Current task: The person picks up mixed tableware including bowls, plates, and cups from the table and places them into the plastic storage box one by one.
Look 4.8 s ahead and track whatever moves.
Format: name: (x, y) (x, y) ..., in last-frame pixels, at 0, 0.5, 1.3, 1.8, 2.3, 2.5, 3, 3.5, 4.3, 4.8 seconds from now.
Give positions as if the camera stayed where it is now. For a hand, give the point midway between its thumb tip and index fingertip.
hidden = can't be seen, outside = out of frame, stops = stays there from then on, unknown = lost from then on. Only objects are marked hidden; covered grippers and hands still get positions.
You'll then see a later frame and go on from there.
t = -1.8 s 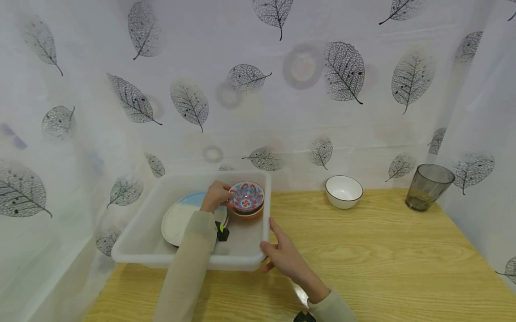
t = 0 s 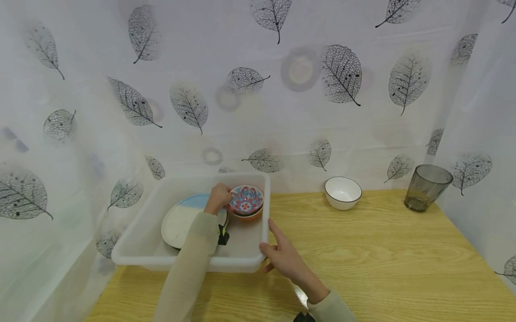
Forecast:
left hand: (231, 199) (231, 199) (233, 197) (232, 199) (233, 202) (233, 202) (233, 201) (231, 179) (254, 171) (266, 193)
right hand: (265, 232) (265, 232) (264, 232) (264, 232) (264, 232) (264, 232) (264, 232) (264, 230) (284, 221) (308, 218)

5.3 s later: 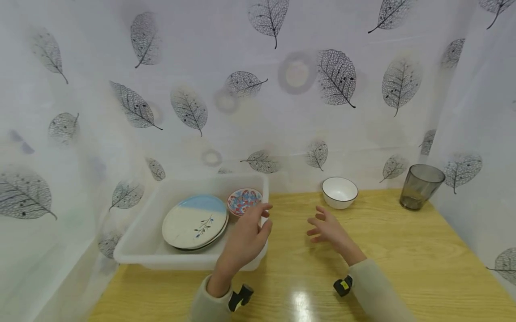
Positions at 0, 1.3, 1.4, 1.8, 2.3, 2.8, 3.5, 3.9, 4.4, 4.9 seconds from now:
white bowl with dark rim: (339, 192) (339, 192) (339, 192) (339, 192) (339, 192) (338, 195) (341, 200) (341, 203) (338, 208) (338, 211)
left hand: (271, 213) (277, 226) (277, 226) (276, 226) (275, 225) (276, 226) (275, 226) (275, 225) (274, 226) (271, 222)
right hand: (314, 214) (349, 192) (349, 193) (349, 195) (350, 197) (349, 200) (350, 204) (352, 207) (350, 211) (351, 215)

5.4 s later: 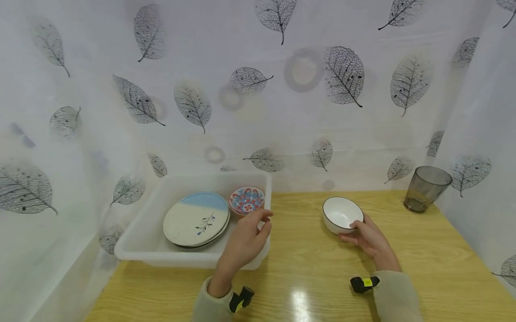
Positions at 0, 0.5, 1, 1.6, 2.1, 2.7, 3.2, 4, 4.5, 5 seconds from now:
white bowl with dark rim: (343, 216) (342, 211) (339, 204) (328, 207) (315, 219) (311, 228) (305, 224) (283, 214) (262, 197) (252, 183)
left hand: (272, 220) (275, 219) (281, 214) (292, 213) (295, 210) (296, 215) (290, 213) (273, 201) (255, 182) (245, 173)
right hand: (354, 218) (353, 213) (352, 206) (340, 206) (328, 212) (324, 217) (317, 213) (305, 212) (288, 217) (271, 229)

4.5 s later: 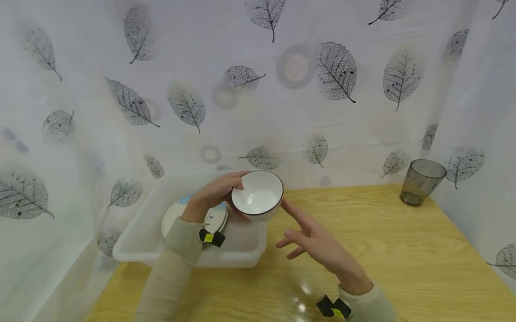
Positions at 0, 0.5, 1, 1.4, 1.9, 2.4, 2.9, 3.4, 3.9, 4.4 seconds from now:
white bowl with dark rim: (257, 195) (248, 180) (242, 175) (237, 176) (239, 180) (240, 183) (239, 187) (239, 188) stops
left hand: (250, 181) (240, 172) (233, 171) (227, 172) (228, 176) (231, 181) (230, 184) (231, 188) stops
right hand: (283, 214) (266, 227) (263, 229) stops

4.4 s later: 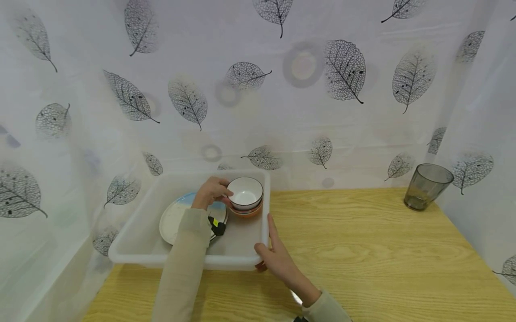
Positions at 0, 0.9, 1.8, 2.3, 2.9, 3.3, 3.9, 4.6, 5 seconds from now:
left hand: (231, 190) (230, 191) (229, 187) (222, 173) (235, 163) (250, 169) (263, 210) (262, 218) (260, 217)
right hand: (263, 229) (263, 229) (263, 229) (263, 229) (263, 229) (264, 230) (267, 237) (276, 239) (293, 228)

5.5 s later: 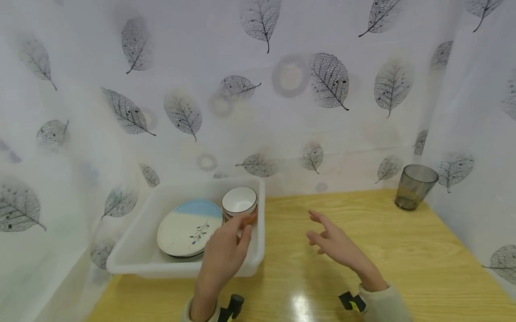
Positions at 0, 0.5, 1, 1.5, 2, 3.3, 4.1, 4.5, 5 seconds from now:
right hand: (307, 221) (337, 206) (376, 200) (421, 201) (431, 198) (433, 197) (426, 198) (423, 197) (419, 195)

